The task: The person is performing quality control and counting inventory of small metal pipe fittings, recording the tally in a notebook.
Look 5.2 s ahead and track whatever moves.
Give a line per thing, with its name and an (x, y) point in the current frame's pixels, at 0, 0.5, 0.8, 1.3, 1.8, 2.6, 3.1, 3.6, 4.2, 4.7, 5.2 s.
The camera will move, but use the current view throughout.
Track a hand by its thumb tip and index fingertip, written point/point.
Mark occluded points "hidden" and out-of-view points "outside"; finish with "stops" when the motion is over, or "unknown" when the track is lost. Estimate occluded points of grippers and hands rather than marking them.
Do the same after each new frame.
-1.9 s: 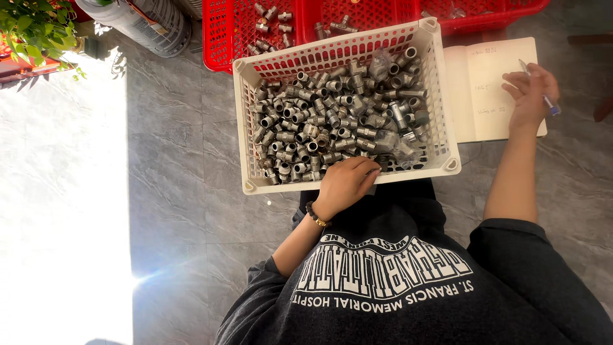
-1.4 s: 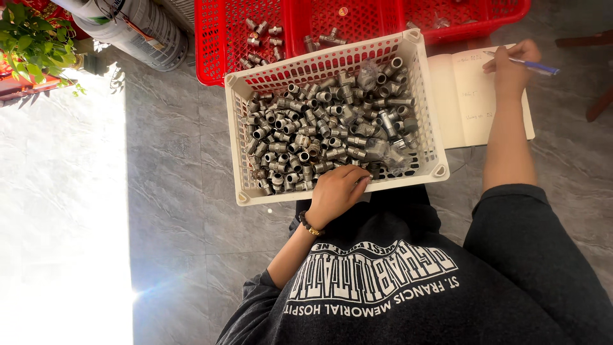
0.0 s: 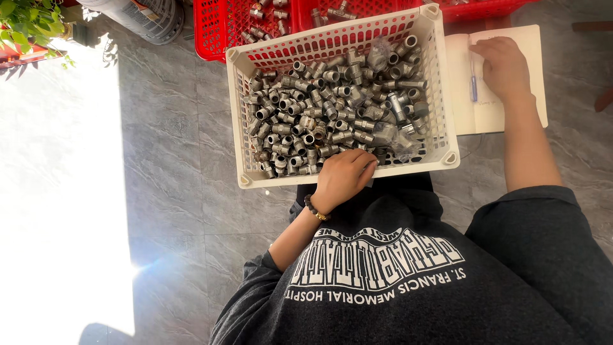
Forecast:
small steel tee fitting: (355, 66) (358, 71) (359, 73) (351, 49) (345, 62) (348, 64) (344, 73) (350, 64) (346, 65) (346, 58) hidden
left hand: (374, 164)/(373, 162) (357, 69)/(354, 68) (359, 73)/(352, 69) (348, 61)/(339, 38) (342, 72)/(340, 53) (344, 77)/(340, 56) (342, 80)/(345, 64) (342, 73)/(341, 57) (339, 69)/(340, 62) (336, 64)/(336, 49) unknown
right hand: (491, 56)/(472, 46) (464, 53)/(457, 53) (454, 62)/(446, 63) (361, 65)/(360, 25) (349, 70)/(350, 51) (355, 74)/(361, 52) (350, 80)/(348, 61) (359, 67)/(357, 52) (358, 62)/(359, 61) (355, 69)/(352, 47) (352, 78)/(347, 73)

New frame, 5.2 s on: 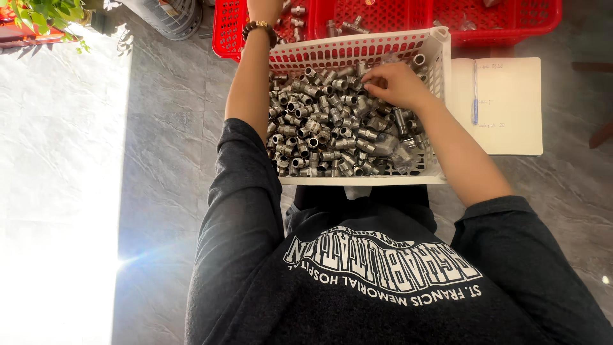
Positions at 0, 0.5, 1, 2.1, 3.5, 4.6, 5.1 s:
blue and clear ballpoint pen: (475, 93) (477, 92) (478, 92) (535, 99) (541, 86) (474, 100) (474, 100)
tee valve fitting with grey cap: hidden (422, 127) (422, 127) (422, 127) (422, 127) hidden (425, 96)
right hand: (366, 89)/(362, 83) (428, 39)/(427, 35) (470, 102)/(483, 96) (515, 72)/(527, 81) (516, 61)/(524, 72) (432, 112)/(415, 111) (413, 111)/(417, 96)

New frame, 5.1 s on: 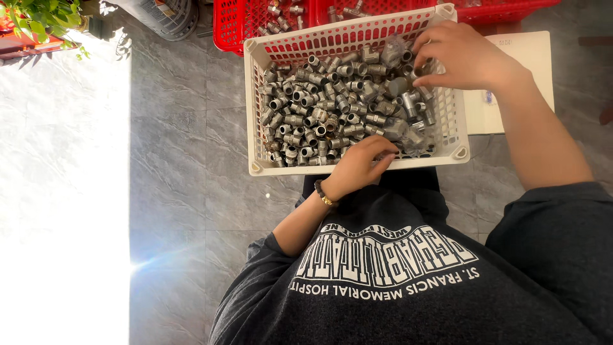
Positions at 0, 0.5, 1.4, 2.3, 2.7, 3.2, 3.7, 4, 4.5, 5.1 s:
tee valve fitting with grey cap: (430, 69) (367, 52) (363, 64) (361, 60) (361, 72) (363, 57) (362, 59) (359, 61) (362, 56) outside
left hand: (391, 154)/(393, 149) (361, 68)/(360, 45) (354, 75)/(358, 51) (350, 72)/(348, 49) (363, 82)/(359, 61) (351, 71)/(349, 51) (345, 60)/(348, 61) (343, 57)/(345, 72) (350, 69)/(348, 50) outside
right hand: (418, 87)/(420, 72) (368, 61)/(379, 40) (362, 77)/(369, 57) (367, 73)/(372, 52) (362, 81)/(356, 65) (375, 62)/(376, 45) (375, 57)/(376, 57) (371, 54)/(373, 65) (374, 62)/(375, 45) (364, 65)/(362, 63)

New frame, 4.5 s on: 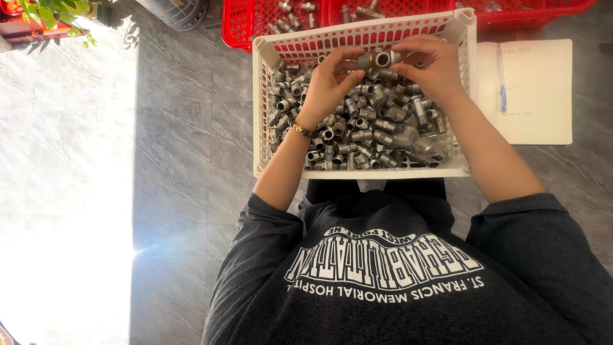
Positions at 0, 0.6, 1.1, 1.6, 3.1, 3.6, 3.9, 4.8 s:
blue and clear ballpoint pen: (501, 79) (501, 79) (501, 79) (493, 71) (560, 99) (559, 98) (555, 98) (492, 90)
tee valve fitting with grey cap: (377, 59) outside outside outside hidden hidden hidden hidden
left hand: (364, 72)/(363, 52) outside outside/(405, 3) (384, 159)/(386, 155) stops
right hand: (389, 66)/(392, 48) (379, 67)/(376, 65) (412, 35)/(412, 33) (489, 73)/(501, 77) (543, 76)/(549, 86) (527, 78)/(531, 94) (527, 82)/(533, 95) (510, 68)/(496, 51)

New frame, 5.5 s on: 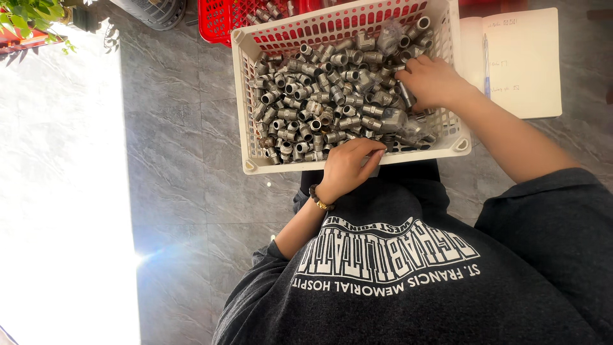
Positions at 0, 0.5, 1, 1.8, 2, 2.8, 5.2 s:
long chrome tee fitting: (404, 94) (405, 93) (377, 51) (345, 47) (345, 51) (354, 52) hidden
left hand: (380, 153)/(383, 148) (379, 154)/(383, 149) (358, 69)/(368, 59) (340, 56)/(336, 38) (344, 59)/(337, 41) (345, 66)/(339, 46) unknown
right hand: (417, 112)/(403, 78) (408, 115)/(403, 77) (366, 70)/(372, 41) (363, 59)/(364, 36) (357, 65)/(354, 44) (368, 54)/(370, 27) (367, 58)/(365, 54)

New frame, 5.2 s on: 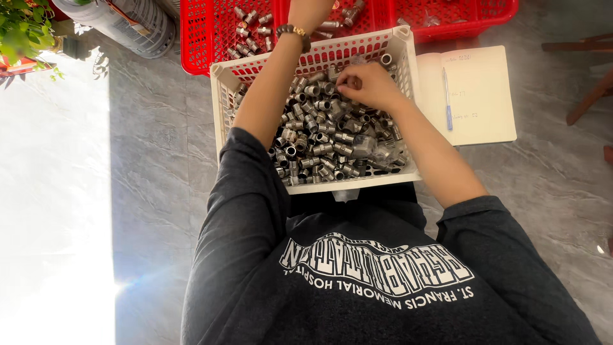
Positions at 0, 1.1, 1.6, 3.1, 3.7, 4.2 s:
blue and clear ballpoint pen: (447, 100) (516, 66) (506, 107) (470, 95) (441, 115) (441, 115)
right hand: (342, 86)/(340, 83) (526, 60)/(531, 35) (507, 81)/(499, 77) (467, 83)/(463, 79) (448, 69)/(435, 70) (375, 126)/(370, 119)

